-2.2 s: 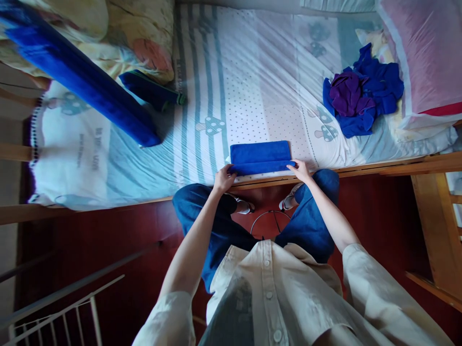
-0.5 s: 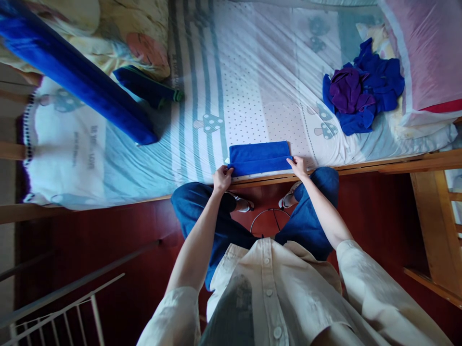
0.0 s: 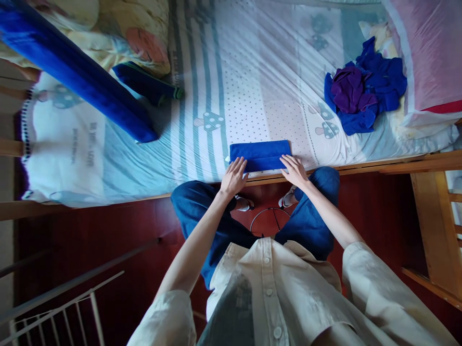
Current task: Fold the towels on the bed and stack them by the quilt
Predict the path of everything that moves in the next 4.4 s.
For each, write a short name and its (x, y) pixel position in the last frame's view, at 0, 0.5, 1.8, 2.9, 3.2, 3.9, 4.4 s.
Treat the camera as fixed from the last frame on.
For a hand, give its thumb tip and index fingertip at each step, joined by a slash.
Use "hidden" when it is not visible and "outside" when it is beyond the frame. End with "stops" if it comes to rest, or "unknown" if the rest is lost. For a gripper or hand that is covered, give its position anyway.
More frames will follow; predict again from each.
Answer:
blue towel: (260, 156) (260, 155) (261, 163) (261, 163) (260, 162) (245, 155) (204, 138)
left hand: (245, 172)/(246, 159) (240, 170)/(246, 160) (230, 163)/(228, 165) (230, 172)/(230, 174) (247, 164)/(246, 172) (233, 153)/(226, 162) (188, 128)/(184, 126)
right hand: (283, 166)/(279, 157) (287, 163)/(279, 156) (288, 156)/(291, 162) (293, 155)/(292, 155) (280, 165)/(277, 155) (247, 164)/(242, 134) (189, 137)/(194, 125)

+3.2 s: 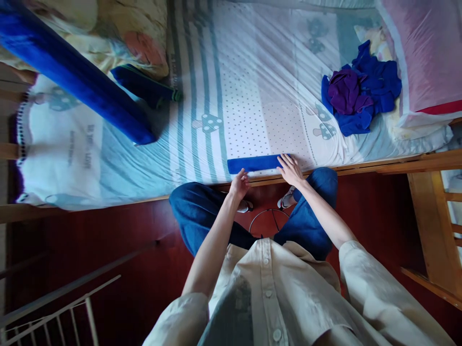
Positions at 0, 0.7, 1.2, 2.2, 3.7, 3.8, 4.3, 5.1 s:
blue towel: (259, 163) (244, 157) (200, 140) (67, 96) (91, 99) (102, 110) stops
left hand: (246, 165)/(245, 173) (232, 154)/(225, 163) (187, 130)/(183, 127) (134, 130)/(123, 128) (145, 137)/(108, 125) (142, 139)/(100, 128) (254, 177)/(257, 165) (256, 175)/(259, 166)
right hand: (279, 166)/(276, 156) (245, 165)/(241, 136) (188, 139)/(193, 127) (2, 84)/(24, 62) (107, 123)/(117, 90) (141, 128)/(152, 101) (315, 141)/(321, 134) (341, 139)/(340, 133)

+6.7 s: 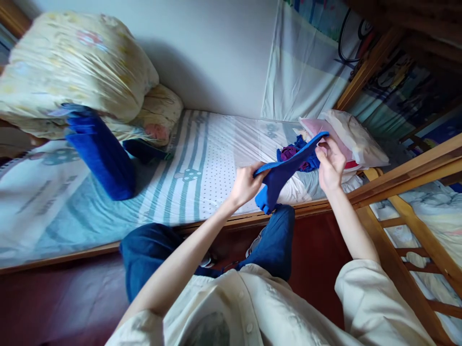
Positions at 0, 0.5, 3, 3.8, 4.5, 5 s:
blue towel: (283, 173) (231, 190) (196, 184) (208, 196) (212, 155) (223, 182)
left hand: (268, 168)/(267, 176) (214, 167)/(214, 155) (35, 162)/(28, 161) (81, 179)/(69, 180) (112, 153)/(113, 151) (151, 204)/(154, 205)
right hand: (315, 146)/(317, 136) (274, 171)/(276, 171) (313, 173)/(314, 172) (310, 173)/(311, 174) (291, 159)/(288, 157) unknown

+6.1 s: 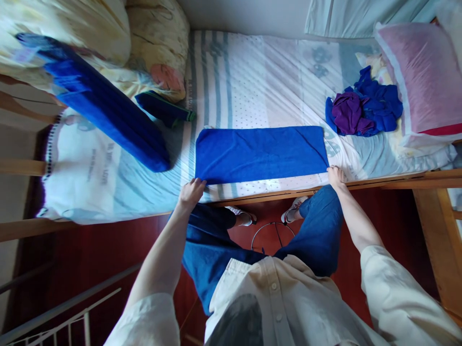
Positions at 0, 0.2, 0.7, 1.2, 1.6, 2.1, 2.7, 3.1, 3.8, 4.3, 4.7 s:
left hand: (200, 186)/(205, 185) (197, 189)/(203, 189) (247, 170)/(247, 160) (248, 172)/(245, 163) (248, 173)/(246, 162) (248, 173)/(245, 162) (248, 172)/(246, 162) (248, 172)/(247, 162) (260, 167)/(261, 155) (221, 164)/(225, 157) (194, 169)/(197, 160)
right hand: (331, 171)/(326, 171) (332, 174)/(329, 174) (280, 162)/(275, 154) (246, 168)/(239, 161) (279, 162)/(276, 153) (315, 158)/(315, 150) (302, 155)/(306, 145) (257, 165)/(257, 154) stops

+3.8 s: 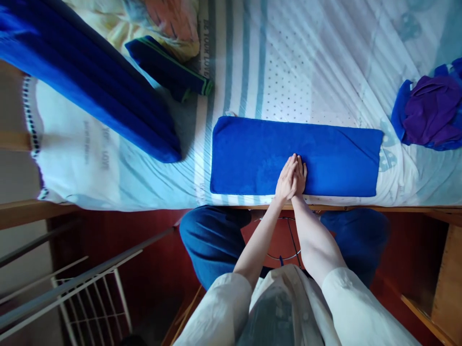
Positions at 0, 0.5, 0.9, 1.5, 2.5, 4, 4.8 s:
blue towel: (296, 159) (297, 158) (297, 158) (299, 158) (301, 158) (282, 161) (279, 161)
left hand: (293, 175)/(296, 159) (245, 164)/(250, 154) (212, 164)/(215, 151) (299, 158)/(307, 143) (234, 124)/(234, 111) (267, 144)/(262, 126) (265, 144)/(259, 127)
right hand: (289, 170)/(288, 156) (288, 169)/(289, 155) (288, 169)/(289, 154) (285, 169)/(289, 156) (288, 169)/(288, 154) (300, 146)/(303, 131) (363, 140)/(374, 126)

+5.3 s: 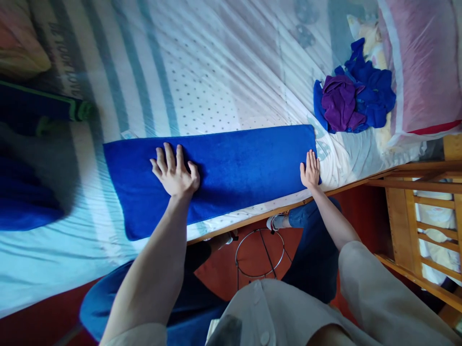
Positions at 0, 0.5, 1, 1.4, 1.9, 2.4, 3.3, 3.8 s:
blue towel: (220, 176) (223, 173) (231, 173) (236, 173) (236, 172) (237, 170) (247, 174) (265, 209)
left hand: (193, 163)/(180, 145) (154, 153)/(134, 135) (160, 216)/(134, 204) (218, 228)/(225, 210) (230, 178)/(235, 169) (238, 130)/(236, 128) (243, 131)/(240, 128) (240, 142)/(237, 138)
right hand: (302, 164)/(307, 151) (302, 163)/(307, 150) (307, 169)/(311, 157) (264, 206)/(259, 203) (245, 202)/(248, 207) (246, 202)/(247, 206) (256, 214)/(256, 217) (311, 227)/(304, 224)

